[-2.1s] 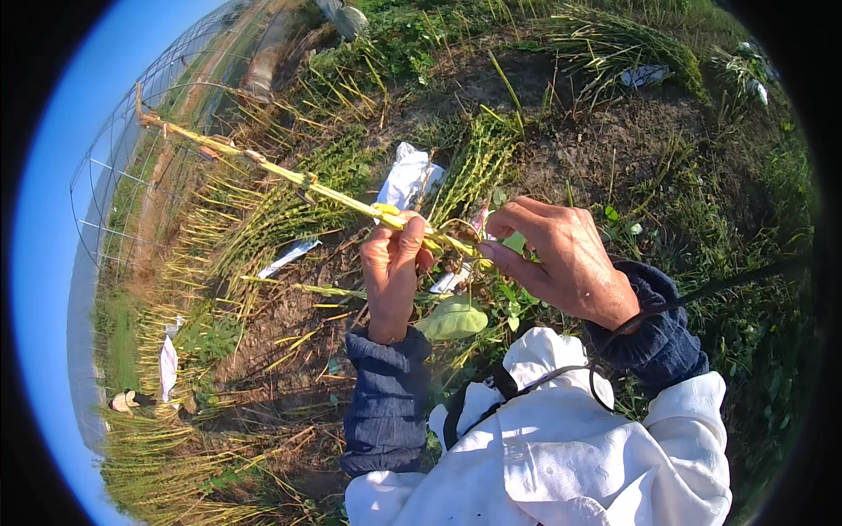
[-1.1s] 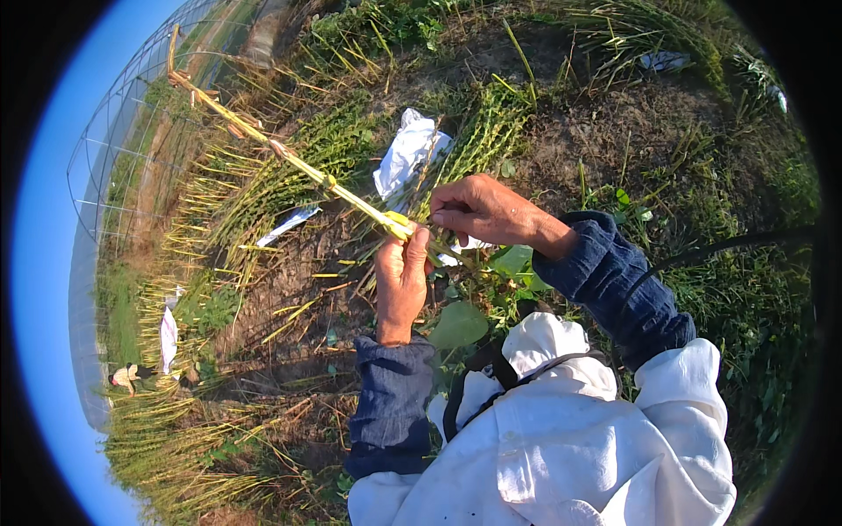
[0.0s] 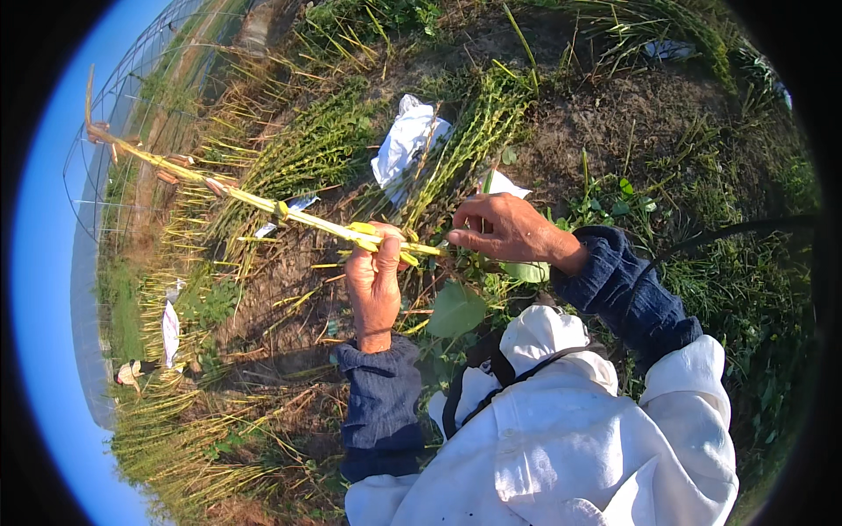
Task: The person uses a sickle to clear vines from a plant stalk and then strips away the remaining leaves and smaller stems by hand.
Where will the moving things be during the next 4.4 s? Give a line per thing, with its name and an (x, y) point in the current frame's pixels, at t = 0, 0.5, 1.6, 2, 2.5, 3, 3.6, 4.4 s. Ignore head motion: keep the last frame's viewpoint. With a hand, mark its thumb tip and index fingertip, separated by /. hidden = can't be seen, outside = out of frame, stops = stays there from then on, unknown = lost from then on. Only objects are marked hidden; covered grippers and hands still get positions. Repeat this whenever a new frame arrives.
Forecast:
long yellow-green plant stalk with seed pods: (335, 229) (338, 255) (360, 264) (350, 271) (351, 267) (357, 267) (360, 298) (353, 323)
leafy green vine: (487, 270) (483, 255) (490, 271) (494, 271) (478, 259) (486, 274) (495, 298) (453, 273)
left hand: (391, 236)/(397, 236) (383, 248)/(391, 248) (417, 257)/(415, 255) (401, 257)/(399, 255) (411, 258)/(412, 256) (422, 263)/(425, 262) (429, 291)/(430, 288) (397, 290)/(408, 292)
right hand: (458, 237)/(470, 235) (480, 239)/(479, 234) (484, 277)/(498, 280) (546, 300)/(534, 278) (516, 195)/(476, 196) (452, 266)/(452, 275) (460, 296)/(455, 312) (439, 268)/(437, 267)

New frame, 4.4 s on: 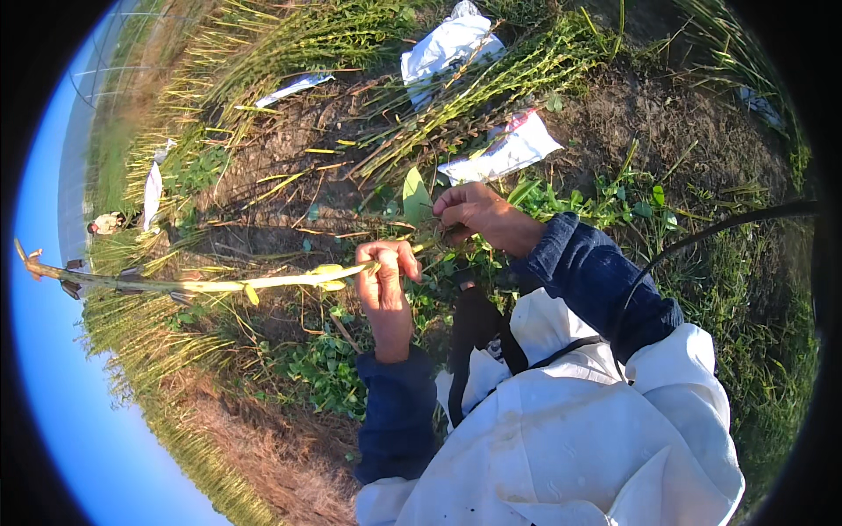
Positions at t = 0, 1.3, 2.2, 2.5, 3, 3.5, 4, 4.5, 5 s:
long yellow-green plant stalk with seed pods: (326, 276) (332, 259) (303, 285) (271, 304) (221, 365) (246, 370) (251, 371) (245, 363) (255, 357)
leafy green vine: (454, 230) (487, 222) (451, 342) (382, 354) (305, 342) (335, 308) (344, 302) (348, 310) (369, 297)
left hand: (385, 250)/(397, 253) (364, 240)/(381, 241) (266, 292)/(281, 290) (235, 318)/(247, 308) (202, 376)/(211, 368) (244, 361)/(261, 355) (249, 362)/(270, 354) (241, 356)/(257, 347) (255, 348)/(272, 347)
right hand: (440, 220)/(439, 217) (502, 230)/(506, 206) (491, 406)/(475, 394) (386, 425)/(381, 426) (346, 378)/(343, 374) (328, 327)/(337, 318) (338, 321)/(337, 311) (338, 323)/(341, 316) (372, 295)/(380, 292)

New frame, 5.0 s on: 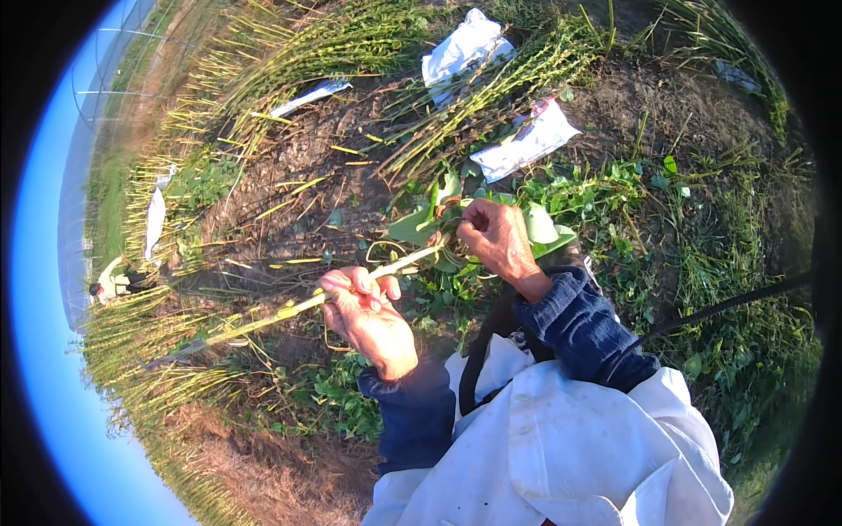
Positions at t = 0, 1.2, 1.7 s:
long yellow-green plant stalk with seed pods: (320, 299) (376, 171) (359, 224)
leafy green vine: (460, 230) (493, 254) (520, 261)
left hand: (322, 282)/(347, 284) (434, 188)/(424, 215) (419, 223)/(423, 249)
right hand: (467, 225)/(472, 224) (466, 233)/(448, 227) (497, 237)/(494, 236)

